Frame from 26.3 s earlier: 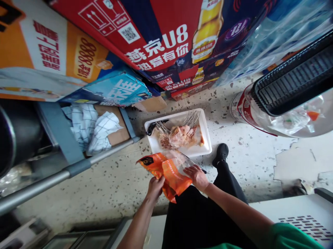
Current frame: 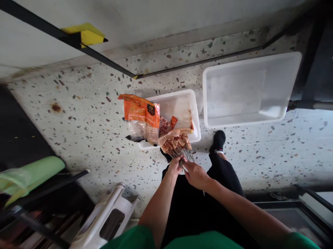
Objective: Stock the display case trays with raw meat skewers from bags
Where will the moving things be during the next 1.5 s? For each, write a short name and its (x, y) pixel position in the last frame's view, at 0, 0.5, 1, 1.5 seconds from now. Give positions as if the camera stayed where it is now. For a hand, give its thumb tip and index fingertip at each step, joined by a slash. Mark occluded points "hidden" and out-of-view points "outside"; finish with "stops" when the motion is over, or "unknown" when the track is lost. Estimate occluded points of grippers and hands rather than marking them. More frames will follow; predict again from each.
bunch of raw meat on metal skewers: (176, 145) (179, 154) (172, 160) (167, 184)
left hand: (185, 154)/(184, 154) (181, 174)/(184, 170) (170, 189)/(173, 184) (163, 234)/(167, 219)
right hand: (187, 171)/(181, 164) (190, 136)/(183, 130) (209, 136)/(207, 136) (202, 171)/(200, 171)

